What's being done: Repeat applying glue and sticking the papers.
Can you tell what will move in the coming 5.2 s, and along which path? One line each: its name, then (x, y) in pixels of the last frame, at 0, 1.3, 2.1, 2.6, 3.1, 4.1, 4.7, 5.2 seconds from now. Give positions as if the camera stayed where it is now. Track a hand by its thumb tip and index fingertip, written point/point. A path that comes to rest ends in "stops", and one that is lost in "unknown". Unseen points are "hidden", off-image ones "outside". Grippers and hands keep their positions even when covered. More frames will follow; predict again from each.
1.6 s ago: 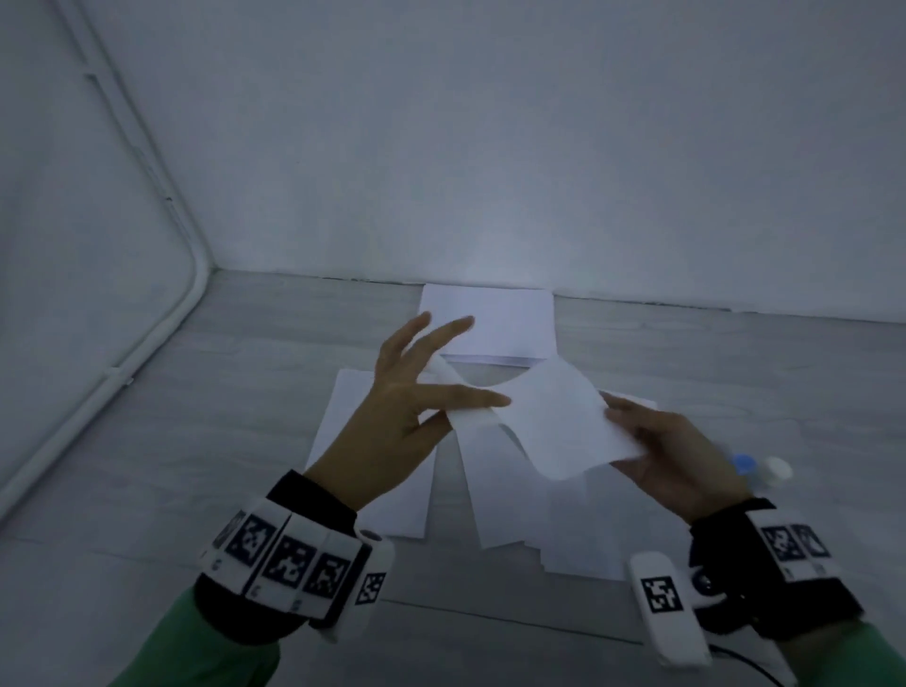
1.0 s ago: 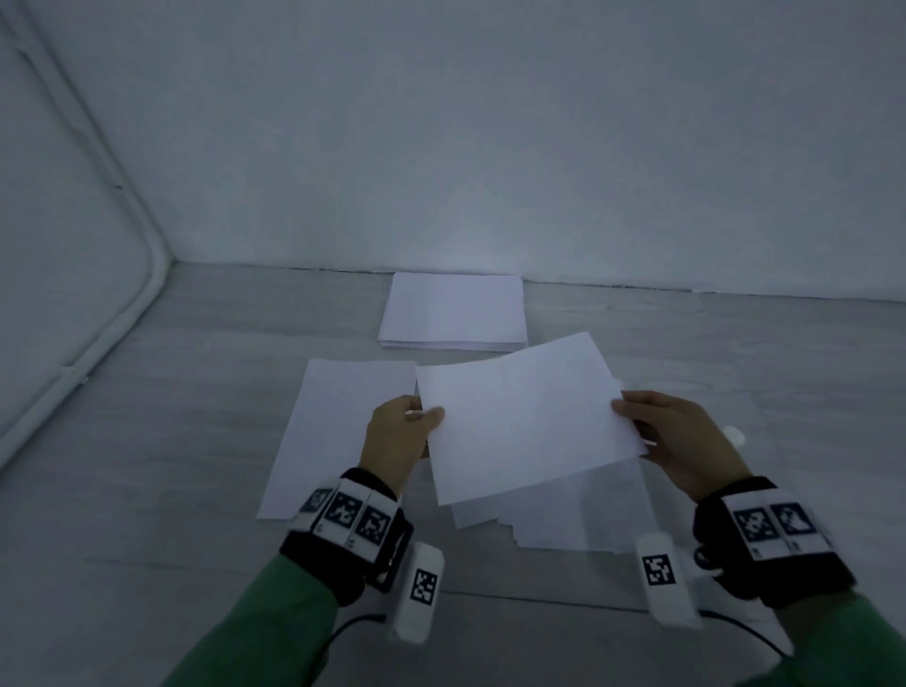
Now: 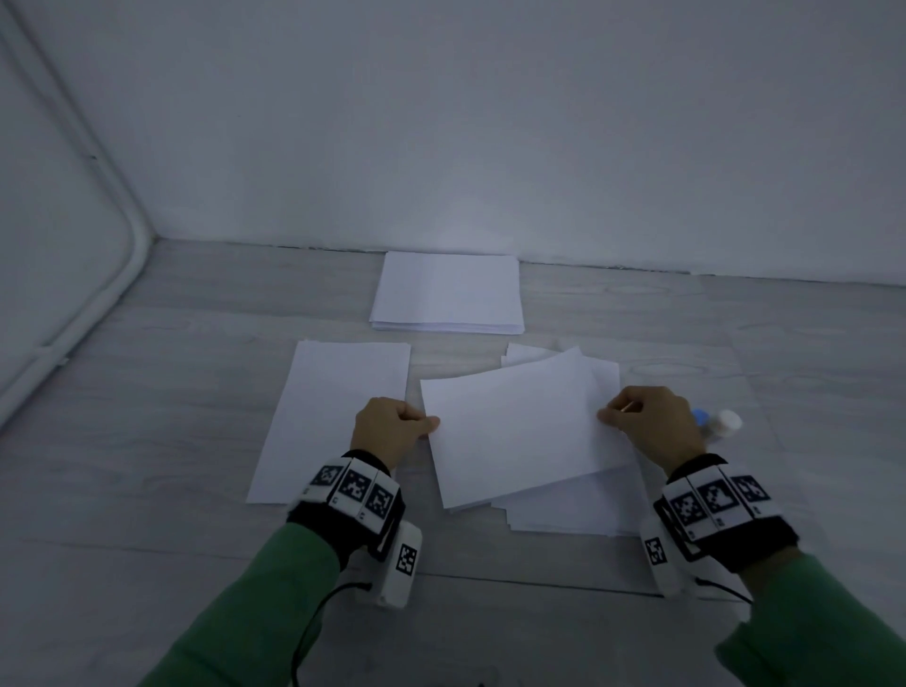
white paper sheet: (521, 428) (523, 430) (518, 432) (529, 438) (531, 434) (450, 276) (448, 290) (448, 290)
white paper sheet: (571, 503) (571, 503) (571, 503) (571, 503) (571, 503) (571, 503) (571, 503) (561, 455)
left hand: (437, 416)/(428, 422) (439, 420)/(426, 437) (497, 495)/(488, 385) (483, 513)/(491, 393) (483, 510)/(489, 394) (387, 282)/(379, 281) (410, 296)/(396, 272) (503, 450)/(497, 456)
right hand: (601, 409)/(609, 416) (597, 412)/(606, 419) (508, 473)/(506, 383) (508, 457)/(536, 373) (583, 419)/(591, 422) (513, 283)/(520, 273) (503, 301)/(510, 276) (555, 475)/(548, 432)

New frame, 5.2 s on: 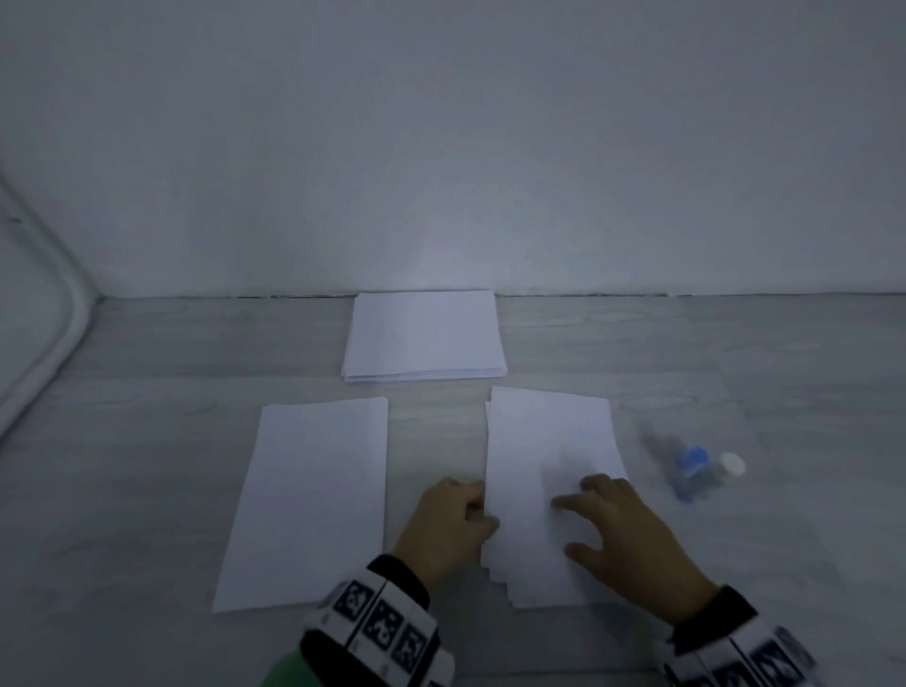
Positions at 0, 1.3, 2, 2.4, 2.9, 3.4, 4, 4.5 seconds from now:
white paper sheet: (555, 489) (523, 475) (552, 469) (554, 483) (559, 477) (555, 472) (548, 483) (548, 480)
glue stick: hidden (709, 464) (449, 444) (444, 460) (461, 531) (512, 548) (597, 543) (645, 485)
left hand: (496, 515)/(490, 522) (434, 475)/(435, 436) (408, 485)/(428, 450) (427, 488)/(427, 461) (452, 515)/(425, 467) (466, 574)/(426, 455) (465, 581)/(426, 455) (465, 582)/(424, 456)
right hand: (554, 537)/(542, 486) (683, 472)/(702, 484) (434, 449)/(458, 440) (429, 468)/(452, 462) (441, 540)/(465, 527) (499, 542)/(515, 543) (577, 547)/(597, 547) (621, 490)/(647, 491)

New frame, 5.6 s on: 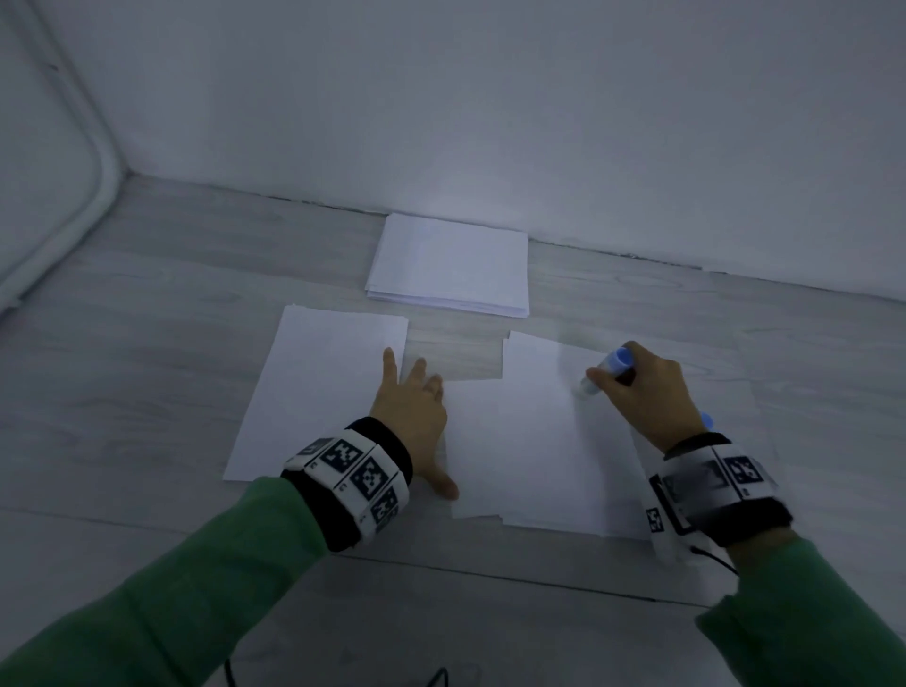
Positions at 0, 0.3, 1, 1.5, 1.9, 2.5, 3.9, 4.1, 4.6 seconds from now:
white paper sheet: (538, 442) (551, 441) (556, 433) (557, 437) (559, 443) (562, 448) (544, 465) stops
white paper sheet: (321, 390) (321, 390) (321, 390) (321, 390) (321, 390) (321, 390) (335, 399) (393, 318) (546, 381)
glue stick: (607, 370) (664, 360) (628, 380) (663, 446) (748, 450) (722, 449) (742, 448) stops
left hand: (466, 492)/(439, 382) (467, 485)/(439, 383) (591, 457)/(595, 417) (595, 458)/(594, 417) (597, 483)/(593, 417) (583, 463)/(586, 410) (337, 385)/(325, 400) (370, 309)/(372, 323) (431, 371)/(454, 365)
right hand: (593, 369)/(616, 376) (643, 360)/(666, 367) (609, 382)/(628, 382) (638, 452)/(661, 455) (743, 466)/(754, 443) (701, 456)/(728, 447) (501, 455)/(478, 422) (523, 363)/(505, 390) (615, 368)/(578, 357)

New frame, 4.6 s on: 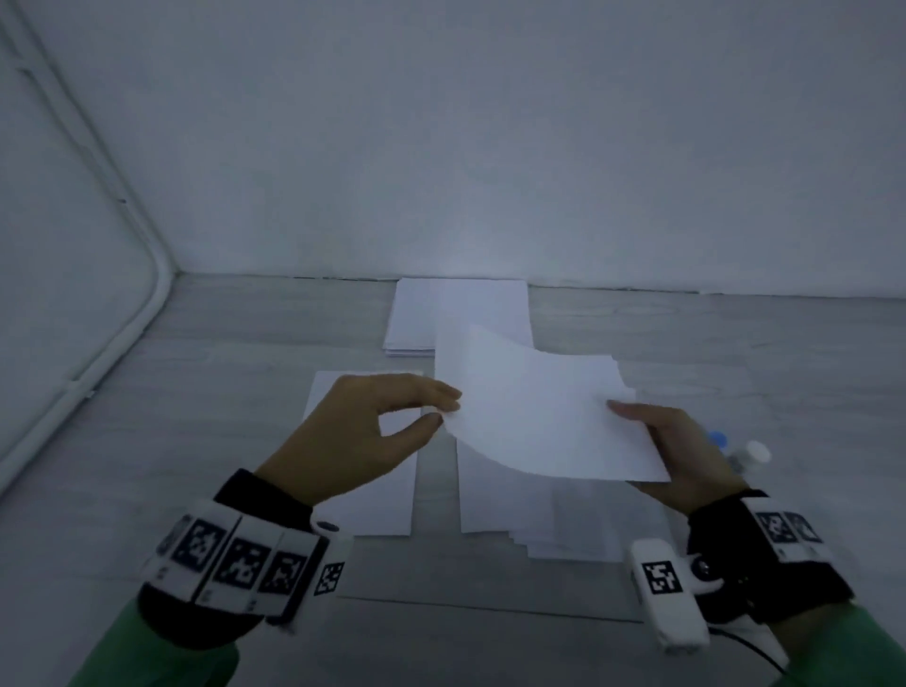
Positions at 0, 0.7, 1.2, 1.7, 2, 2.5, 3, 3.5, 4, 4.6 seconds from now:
white paper sheet: (549, 414) (554, 450) (551, 458) (550, 461) (550, 462) (550, 466) (547, 472) (553, 470) (549, 468) (547, 454)
left hand: (438, 413)/(458, 406) (465, 439)/(462, 448) (463, 442)/(457, 452) (466, 448)/(456, 455) (465, 449)/(454, 454) (467, 456)/(452, 461) (521, 528)/(526, 422) (517, 493)/(499, 405) (506, 413)/(491, 407) (483, 448)/(484, 426)
right hand: (611, 395)/(579, 388) (638, 439)/(644, 449) (632, 444)/(643, 456) (627, 447)/(637, 456) (628, 448)/(639, 459) (623, 450)/(643, 448) (551, 520)/(551, 422) (576, 509)/(595, 408) (575, 512)/(599, 409) (570, 496)/(594, 403)

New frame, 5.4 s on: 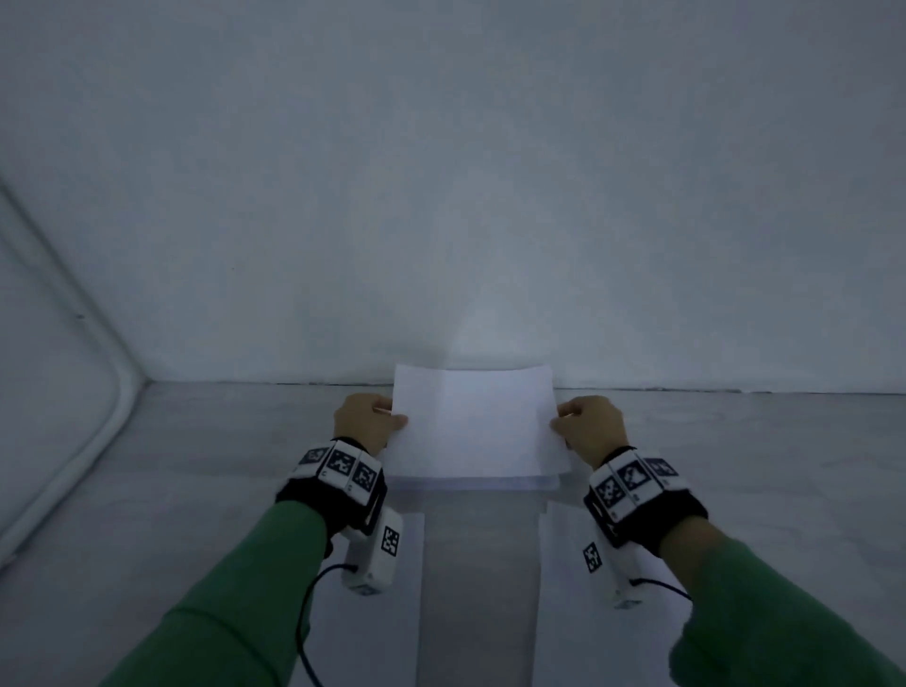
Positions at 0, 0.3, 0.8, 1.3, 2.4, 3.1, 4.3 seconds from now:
white paper sheet: (602, 623) (602, 623) (602, 623) (614, 635) (601, 617) (633, 642) (638, 649)
glue stick: outside outside outside outside outside (611, 631) (669, 531)
left hand: (405, 417)/(395, 408) (402, 434)/(393, 410) (486, 550)/(477, 511) (560, 683)/(567, 678) (512, 619)/(521, 549) (477, 659)/(508, 620) outside/(528, 651)
right hand: (561, 423)/(558, 424) (545, 430)/(537, 413) (576, 554)/(569, 512) outside/(609, 647) (811, 683)/outside (584, 605)/(602, 596) (654, 526)/(673, 527)

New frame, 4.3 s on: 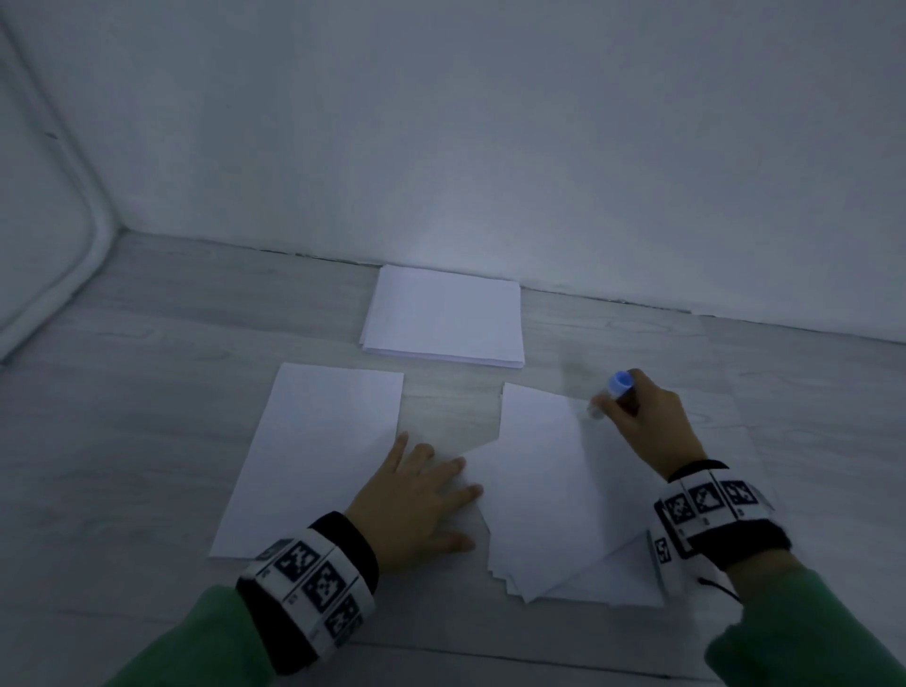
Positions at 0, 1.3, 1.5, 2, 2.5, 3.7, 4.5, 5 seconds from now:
white paper sheet: (566, 496) (571, 487) (570, 487) (571, 489) (568, 489) (532, 487) stops
glue stick: (612, 392) (543, 554) (582, 537) (610, 537) (687, 491) (607, 397) (697, 482) (735, 491)
left hand: (473, 539)/(483, 477) (505, 533)/(465, 456) (520, 559)/(469, 454) (526, 561)/(472, 449) (529, 560)/(476, 450) (575, 490)/(578, 437) (576, 490)/(579, 433) (580, 504)/(581, 442)
right hand: (599, 397)/(614, 398) (525, 568)/(536, 557) (576, 540)/(581, 537) (593, 549)/(602, 548) (670, 495)/(690, 500) (594, 403)/(609, 403) (676, 484)/(689, 490) (710, 496)/(738, 488)

